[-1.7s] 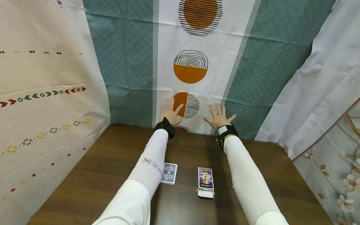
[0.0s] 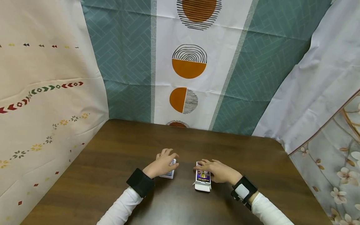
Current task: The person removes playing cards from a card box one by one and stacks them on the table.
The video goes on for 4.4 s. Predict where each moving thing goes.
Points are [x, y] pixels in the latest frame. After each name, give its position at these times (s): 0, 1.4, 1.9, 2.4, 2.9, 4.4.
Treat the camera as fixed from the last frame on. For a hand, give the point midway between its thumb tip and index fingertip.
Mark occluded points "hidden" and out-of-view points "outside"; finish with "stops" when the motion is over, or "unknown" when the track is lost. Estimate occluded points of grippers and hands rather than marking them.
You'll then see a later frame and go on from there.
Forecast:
purple card box: [203, 176] [199, 169] [201, 164] [202, 158] stops
blue-backed playing card: hidden hidden hidden [189, 153] [184, 147] [166, 163]
left hand: [177, 162] [187, 172] [189, 167] [183, 158] [171, 148] [162, 156]
right hand: [200, 173] [197, 172] [199, 167] [199, 161] [203, 160] [201, 162]

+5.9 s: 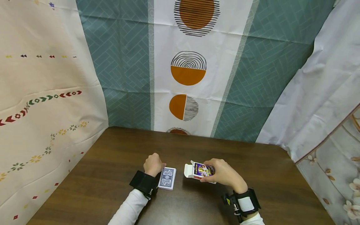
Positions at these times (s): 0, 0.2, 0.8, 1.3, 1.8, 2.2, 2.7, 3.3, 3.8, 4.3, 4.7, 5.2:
blue-backed playing card: hidden hidden hidden [190, 170] [191, 169] [190, 168] [178, 159] [164, 166] [163, 171] [164, 174] [162, 177] [165, 177]
left hand: [161, 164] [164, 163] [189, 173] [189, 173] [190, 174] [187, 172] [170, 162] [156, 162] [158, 165] [160, 167] stops

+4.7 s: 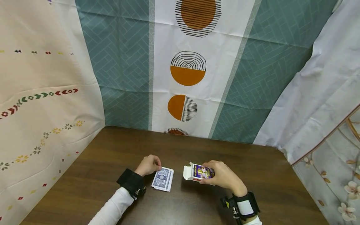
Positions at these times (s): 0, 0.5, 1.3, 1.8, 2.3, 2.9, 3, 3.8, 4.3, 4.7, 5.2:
blue-backed playing card: hidden hidden hidden hidden hidden [188, 167] [188, 165] [188, 161] [174, 161] [162, 173] [164, 176]
left hand: [158, 169] [159, 169] [183, 173] [186, 173] [188, 174] [183, 167] [182, 167] [177, 165] [161, 155] [156, 163] [158, 165]

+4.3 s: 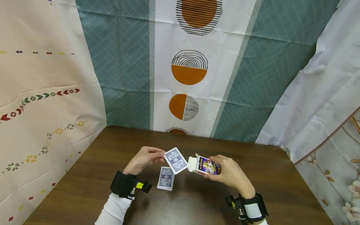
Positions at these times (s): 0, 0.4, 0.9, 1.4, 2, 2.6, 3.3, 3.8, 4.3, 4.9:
purple card box: [209, 166] [208, 166] [208, 166] [208, 167] [206, 168] [202, 172] stops
blue-backed playing card: [176, 161] [164, 172] [165, 175] [166, 177] [166, 184] stops
blue-backed playing card: hidden hidden hidden hidden hidden hidden [189, 170] [186, 170] [171, 168] [165, 173]
left hand: [163, 155] [157, 163] [160, 164] [161, 166] [185, 166] [190, 175] [188, 173] [179, 172] [163, 161] [160, 164]
right hand: [205, 169] [205, 170] [205, 170] [204, 171] [203, 172] stops

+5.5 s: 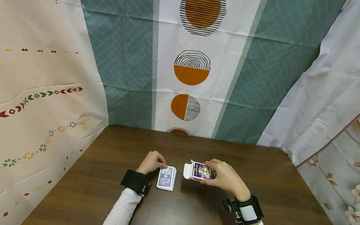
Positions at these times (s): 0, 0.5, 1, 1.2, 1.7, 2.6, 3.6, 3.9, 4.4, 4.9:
blue-backed playing card: hidden hidden hidden hidden [191, 166] [169, 165] [165, 174] [165, 174] [165, 176] [166, 178]
left hand: [165, 167] [166, 167] [188, 172] [190, 174] [185, 169] [163, 156] [162, 166] [163, 166] stops

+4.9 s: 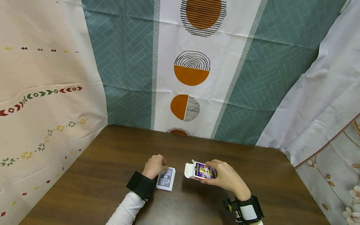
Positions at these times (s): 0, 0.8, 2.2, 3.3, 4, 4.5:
blue-backed playing card: hidden hidden [175, 165] [165, 177] stops
left hand: [165, 167] [188, 174] [167, 158] [162, 166] [163, 166] [167, 163]

